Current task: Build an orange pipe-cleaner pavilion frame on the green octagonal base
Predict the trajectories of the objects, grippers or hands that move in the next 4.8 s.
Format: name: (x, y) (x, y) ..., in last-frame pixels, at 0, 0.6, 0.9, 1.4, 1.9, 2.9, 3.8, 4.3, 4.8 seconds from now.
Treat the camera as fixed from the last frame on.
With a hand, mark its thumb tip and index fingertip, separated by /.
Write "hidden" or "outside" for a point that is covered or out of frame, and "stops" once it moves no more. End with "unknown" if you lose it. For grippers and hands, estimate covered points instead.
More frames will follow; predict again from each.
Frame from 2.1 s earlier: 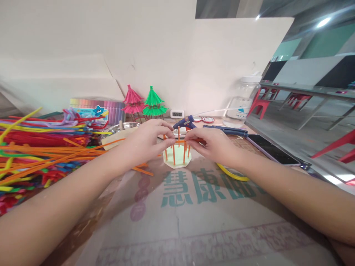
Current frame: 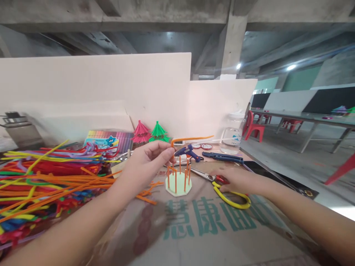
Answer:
long orange pipe cleaner: (192, 138) (181, 128) (190, 141) (200, 156) (198, 155) (200, 200) stops
short orange pipe cleaner piece: hidden hidden hidden hidden hidden (166, 146) (173, 162) (173, 167) (167, 164)
red and yellow scissors: (221, 185) (239, 168) (235, 173) (223, 189) (222, 192) hidden (220, 183) stops
blue hot glue gun: (187, 151) (187, 151) (187, 151) (187, 151) (187, 151) (187, 151) (191, 148) (198, 156) (193, 166)
left hand: (177, 148)/(174, 155) (167, 139)/(165, 147) (176, 150)/(174, 157) (186, 167)/(186, 172) (187, 166)/(186, 171) (168, 147)/(167, 145) (173, 166)/(174, 166) (171, 169)/(172, 167) (171, 167)/(172, 168)
right hand: (218, 185)/(210, 178) (226, 169)/(222, 161) unknown

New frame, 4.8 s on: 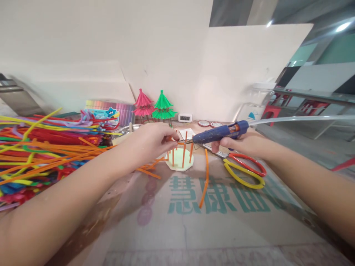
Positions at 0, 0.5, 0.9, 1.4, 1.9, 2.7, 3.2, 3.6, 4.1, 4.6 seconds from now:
right hand: (214, 141)/(218, 149) (213, 140)/(216, 151) (214, 142)/(225, 153) (213, 141)/(220, 149) (213, 142)/(214, 144) (213, 142)/(217, 147) unknown

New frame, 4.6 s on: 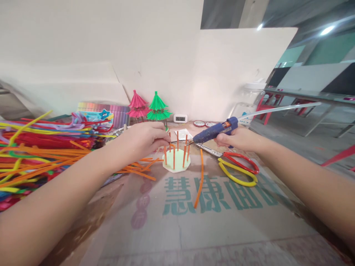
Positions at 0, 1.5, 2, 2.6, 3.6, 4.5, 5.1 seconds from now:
short orange pipe cleaner piece: hidden (170, 122) (176, 130) (175, 143) stops
blue hot glue gun: (216, 132) (193, 127) stops
left hand: (167, 141)/(169, 143) (168, 122)/(171, 126) (176, 132)/(177, 129) (177, 143)/(180, 138) (178, 155)/(176, 135) (175, 153)/(175, 136) (177, 145)/(181, 139)
right hand: (212, 136)/(221, 144) (204, 137)/(205, 135) (179, 130)/(177, 133) (182, 142)/(182, 145) (184, 141)/(185, 146) (189, 131)/(186, 132) (184, 156)/(179, 155)

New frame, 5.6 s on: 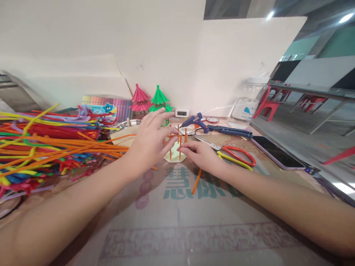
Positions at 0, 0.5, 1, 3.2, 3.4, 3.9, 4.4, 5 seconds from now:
green octagonal base with orange posts: (175, 151) (175, 151) (175, 151) (180, 155) (180, 156) (183, 156) (183, 157) (181, 152)
short orange pipe cleaner piece: (175, 134) (176, 135) (176, 135) (176, 127) stops
right hand: (180, 149)/(179, 156) (180, 150)/(179, 156) (180, 150)/(179, 157) (200, 155)/(196, 147) (194, 153)/(191, 149) (201, 157)/(194, 140) (198, 159)/(189, 142) (195, 157)/(189, 152)

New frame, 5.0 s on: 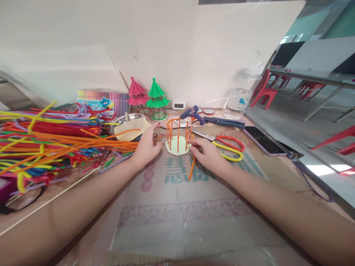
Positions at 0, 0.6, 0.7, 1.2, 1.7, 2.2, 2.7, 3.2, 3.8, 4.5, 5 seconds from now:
long orange pipe cleaner: (194, 162) (194, 162) (194, 162) (194, 162) (194, 162) (194, 162) (194, 162) (194, 162) (196, 161) (183, 170) (181, 170)
left hand: (160, 142)/(161, 123) (168, 146)/(179, 131) (168, 147)/(180, 134) (167, 149)/(182, 135) (169, 149)/(182, 135) (167, 149)/(176, 133) (168, 150)/(179, 137) (168, 150)/(178, 133) (158, 143)/(162, 136) (165, 149)/(166, 144) (171, 151)/(169, 150)
right hand: (191, 148)/(186, 144) (191, 149)/(185, 149) (191, 149)/(185, 149) (191, 149)/(185, 149) (191, 149)/(185, 148) (192, 149)/(186, 148) (192, 149)/(186, 148) (191, 149)/(186, 149) (200, 162)/(189, 164) (194, 169)/(187, 169) (189, 149)/(187, 147)

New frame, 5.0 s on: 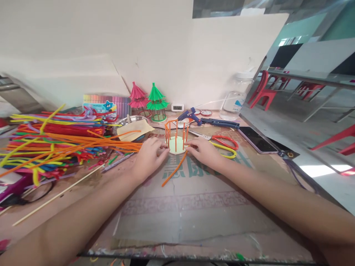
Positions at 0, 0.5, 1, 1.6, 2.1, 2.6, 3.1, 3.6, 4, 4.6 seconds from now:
long orange pipe cleaner: (177, 168) (177, 168) (177, 168) (177, 168) (177, 168) (177, 168) (178, 165) (177, 158) (178, 139) (176, 104)
left hand: (169, 150)/(167, 149) (174, 155)/(176, 147) (174, 154)/(176, 148) (177, 159)/(178, 153) (179, 160)/(179, 153) (172, 154)/(172, 150) (172, 154)/(172, 150) (173, 155)/(173, 161) (171, 142)/(172, 147) (162, 111)/(170, 111)
right hand: (186, 148)/(184, 146) (184, 150)/(181, 151) (185, 149)/(181, 150) (191, 145)/(186, 144) (189, 143)/(184, 143) (189, 148)/(182, 148) (191, 145)/(186, 146) (182, 156)/(182, 159) (190, 140)/(186, 142) (191, 115)/(186, 116)

